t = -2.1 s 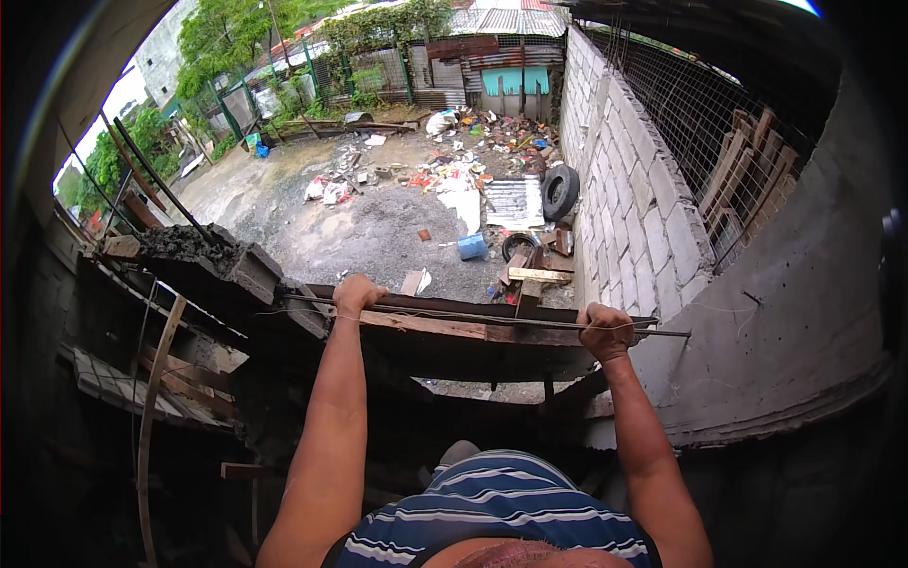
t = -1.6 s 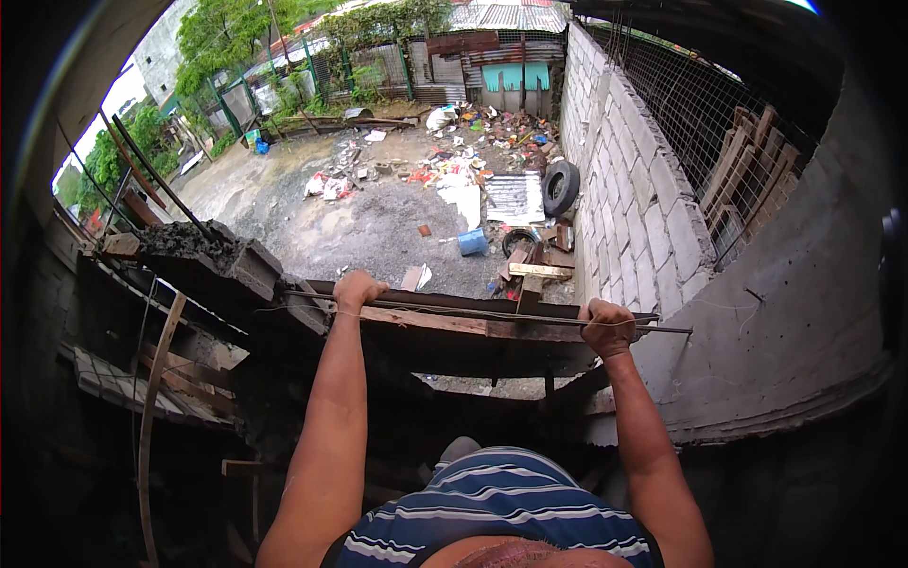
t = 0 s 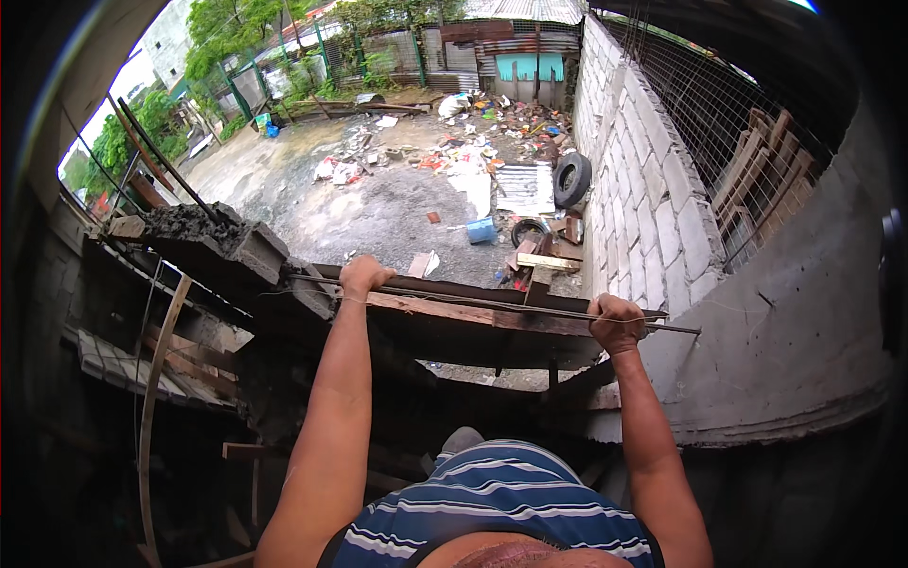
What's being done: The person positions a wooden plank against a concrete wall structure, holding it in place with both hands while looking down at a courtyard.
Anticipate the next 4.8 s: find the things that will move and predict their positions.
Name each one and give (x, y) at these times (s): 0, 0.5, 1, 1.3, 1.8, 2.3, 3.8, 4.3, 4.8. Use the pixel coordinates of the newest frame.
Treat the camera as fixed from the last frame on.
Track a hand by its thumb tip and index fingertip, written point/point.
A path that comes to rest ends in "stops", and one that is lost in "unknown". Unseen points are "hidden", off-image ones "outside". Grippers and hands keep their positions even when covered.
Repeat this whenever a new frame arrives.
right hand: (596, 297)/(604, 308) (597, 297)/(604, 307) (597, 297)/(605, 306) (597, 298)/(606, 306) (587, 312)/(602, 315) (581, 321)/(602, 321) (588, 303)/(603, 313) (595, 299)/(605, 307) (596, 299)/(606, 308)

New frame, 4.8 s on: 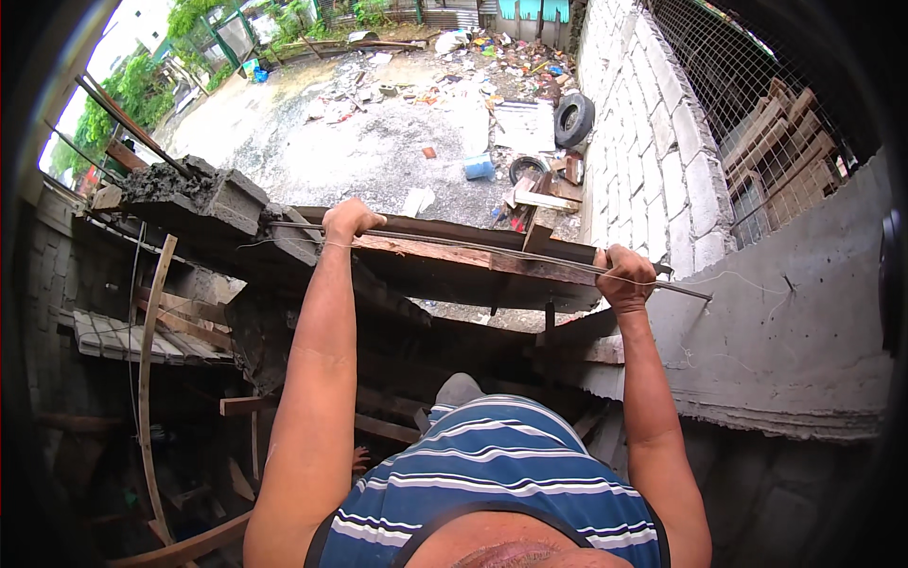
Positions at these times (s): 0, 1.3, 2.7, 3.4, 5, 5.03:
right hand: (604, 250)/(615, 260) (604, 250)/(615, 260) (605, 250)/(614, 260) (605, 250)/(615, 261) (592, 269)/(608, 265) (592, 269)/(608, 265)

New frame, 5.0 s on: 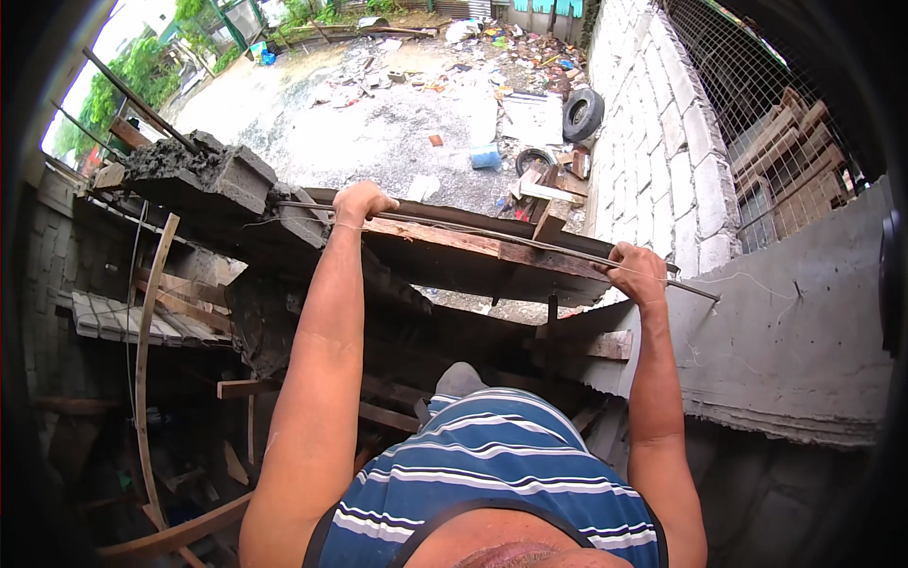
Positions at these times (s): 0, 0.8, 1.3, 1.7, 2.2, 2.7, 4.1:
right hand: (603, 263)/(619, 260) (582, 189)/(590, 191) (576, 217)/(579, 217) (579, 225)/(581, 223) (577, 224)/(580, 222) (575, 224)/(577, 222) (569, 221)/(574, 221)

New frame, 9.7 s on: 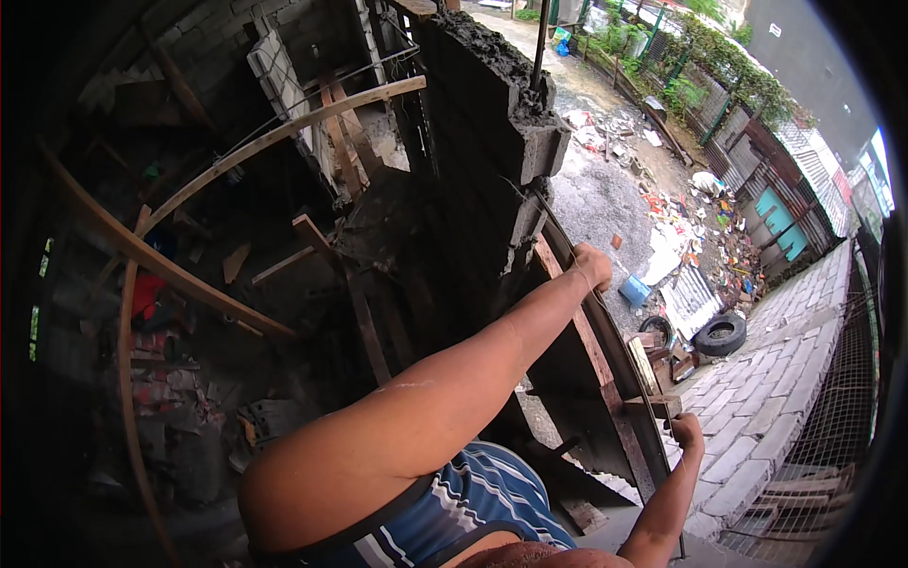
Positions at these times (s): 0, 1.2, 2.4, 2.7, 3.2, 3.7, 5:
right hand: (668, 423)/(668, 425) (668, 423)/(669, 426) (668, 423)/(669, 426) (668, 422)/(669, 425) (669, 420)/(669, 423) (668, 422)/(669, 425) (695, 455)/(692, 459)

